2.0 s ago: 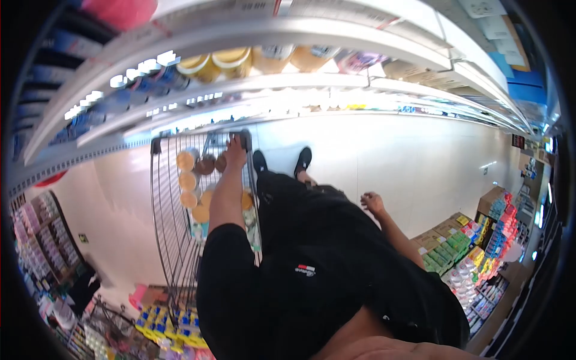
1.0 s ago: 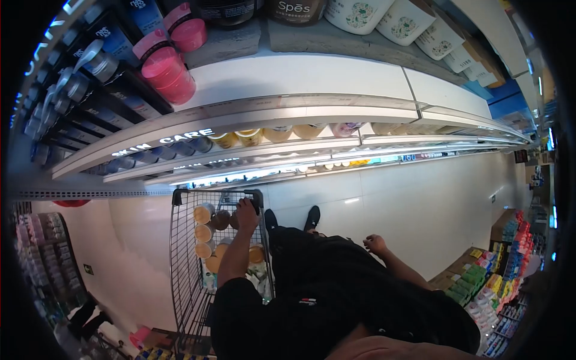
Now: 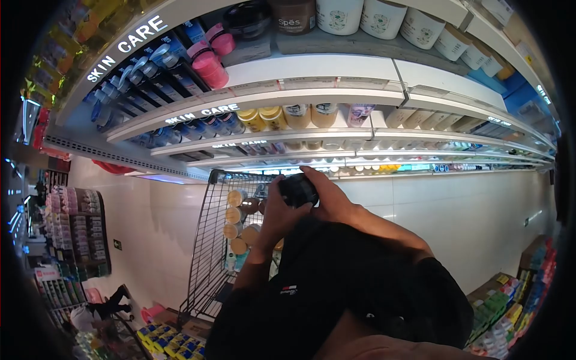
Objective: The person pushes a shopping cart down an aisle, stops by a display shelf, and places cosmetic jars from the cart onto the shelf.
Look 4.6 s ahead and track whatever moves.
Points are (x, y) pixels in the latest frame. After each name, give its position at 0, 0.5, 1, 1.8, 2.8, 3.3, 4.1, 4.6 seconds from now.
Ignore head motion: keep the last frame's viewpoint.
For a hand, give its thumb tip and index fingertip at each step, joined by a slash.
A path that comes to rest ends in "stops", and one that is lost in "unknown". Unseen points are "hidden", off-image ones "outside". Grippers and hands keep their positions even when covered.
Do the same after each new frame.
black SLEK hair mask jar: (297, 190) (329, 179) (345, 180) (320, 166) (251, 51) (253, 54) stops
left hand: (308, 206)/(283, 176) (348, 208)/(308, 153) (364, 216)/(330, 148) (330, 194)/(312, 132) (276, 63)/(226, 42) (275, 65)/(233, 43) (272, 68)/(236, 58) (274, 70)/(238, 59)
right hand: (307, 209)/(305, 170) (326, 211)/(333, 159) (343, 215)/(342, 159) (340, 210)/(343, 143) (321, 226)/(315, 198) (323, 221)/(318, 196) (324, 215)/(321, 195) (323, 214)/(321, 197)

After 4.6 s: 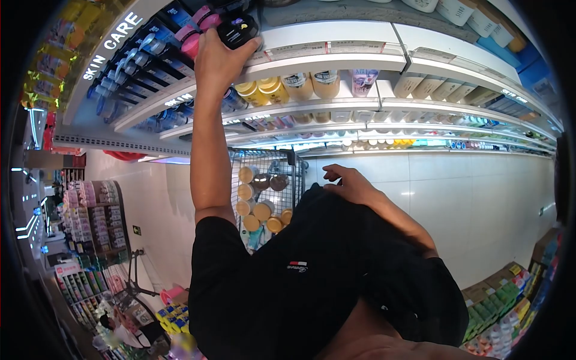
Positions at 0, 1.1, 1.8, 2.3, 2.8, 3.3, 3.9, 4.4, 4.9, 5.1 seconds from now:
left hand: (259, 42)/(224, 36) (257, 43)/(223, 34) (259, 40)/(223, 35) (256, 38)/(216, 39) (256, 40)/(215, 33) (255, 39)/(218, 36) (258, 40)/(202, 32) stops
right hand: (327, 188)/(325, 170) (327, 185)/(327, 170) (327, 184)/(327, 169) (327, 183)/(328, 168) (330, 184)/(331, 169) (330, 183)/(331, 168) (307, 81)/(313, 50) (217, 4)/outside (216, 13)/outside (223, 4)/outside

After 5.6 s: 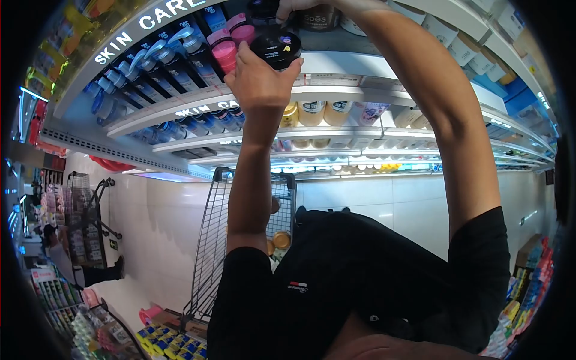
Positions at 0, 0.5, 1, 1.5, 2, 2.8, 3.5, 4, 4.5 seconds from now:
left hand: (300, 64)/(247, 44) (301, 64)/(249, 45) (302, 65)/(250, 45) (299, 64)/(250, 44) (300, 64)/(249, 44) (301, 65)/(244, 45) (301, 63)/(244, 43) (302, 62)/(242, 44) (295, 80)/(243, 60)
right hand: (280, 18)/(291, 6) (269, 22)/(277, 10) (262, 14)/(267, 3) (267, 18)/(270, 6) (272, 15)/outside (286, 11)/outside (378, 133)/(378, 120) (359, 209)/(356, 207) (360, 208)/(357, 203)

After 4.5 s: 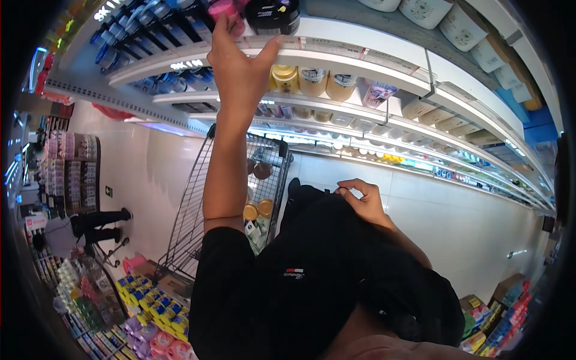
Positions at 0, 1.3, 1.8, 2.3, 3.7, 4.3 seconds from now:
brown Spes jar: (262, 170) (262, 170) (261, 167) (263, 171) (269, 186) (342, 182)
left hand: (284, 40)/(231, 16) (267, 181)/(249, 183) (270, 161)/(254, 175) (271, 170)/(263, 171) (270, 197)/(259, 184) (332, 209)/(322, 155)
right hand: (342, 191)/(340, 185) (331, 196)/(331, 188) (333, 211)/(337, 201) (323, 211)/(328, 201) (294, 204)/(287, 171) (330, 208)/(351, 161)

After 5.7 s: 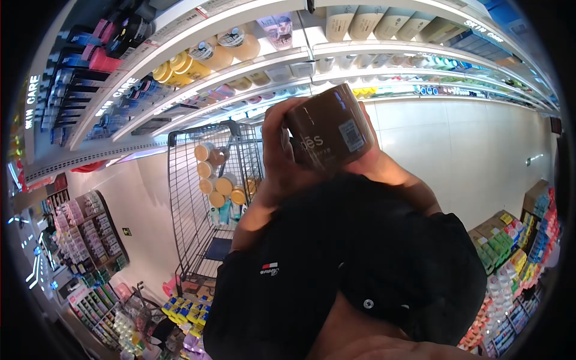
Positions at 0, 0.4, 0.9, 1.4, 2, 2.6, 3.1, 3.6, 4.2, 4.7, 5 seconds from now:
brown Spes jar: (328, 128) (341, 121) (352, 120) (350, 122) (344, 119) (347, 129) (348, 133) (247, 73) outside (144, 5) (145, 7)
left hand: (340, 157)/(294, 102) (342, 145)/(321, 89) (360, 145)/(330, 83) (370, 148)/(321, 82) (364, 145)/(324, 86) (358, 148)/(330, 102) (339, 152)/(335, 130) (246, 119)/(182, 71) (110, 44)/(93, 26) (125, 41)/(108, 18) (123, 39)/(124, 13)
right hand: (354, 102)/(314, 101) (373, 102)/(329, 101) (378, 115)/(341, 107) (379, 111)/(337, 108) (376, 108)/(336, 104) (384, 122)/(340, 107) (364, 167)/(331, 91) (263, 129)/(233, 19) (128, 12)/outside (147, 25)/outside (148, 29)/outside

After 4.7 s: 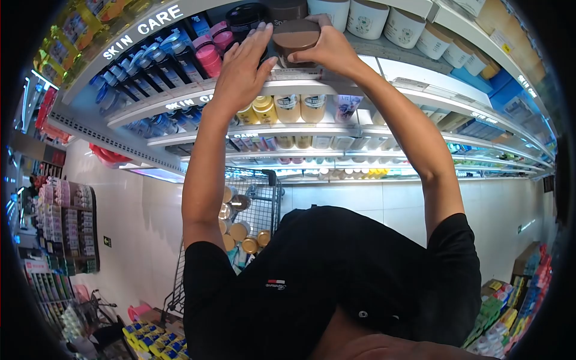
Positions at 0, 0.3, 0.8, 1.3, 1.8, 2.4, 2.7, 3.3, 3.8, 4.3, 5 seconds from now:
brown Spes jar: (296, 42) (291, 44) (291, 45) (291, 51) (288, 52) (288, 54) (289, 54) (289, 55) (286, 57) hidden hidden
left hand: (275, 60)/(269, 29) (267, 56)/(278, 36) (262, 57)/(277, 40) (255, 56)/(272, 40) (254, 53)/(269, 40) (255, 54)/(270, 39) (256, 54)/(273, 40) (256, 54)/(272, 39) (245, 68)/(256, 52) (268, 204)/(271, 203) (257, 207)/(244, 210)
right hand: (292, 60)/(309, 21) (287, 63)/(303, 24) (290, 63)/(301, 26) (291, 52)/(298, 32) (291, 52)/(299, 35) (289, 55)/(302, 27) (289, 54)/(302, 24) (290, 56)/(302, 28) (317, 99)/(321, 77) (298, 212)/(293, 197) (286, 212)/(283, 200)

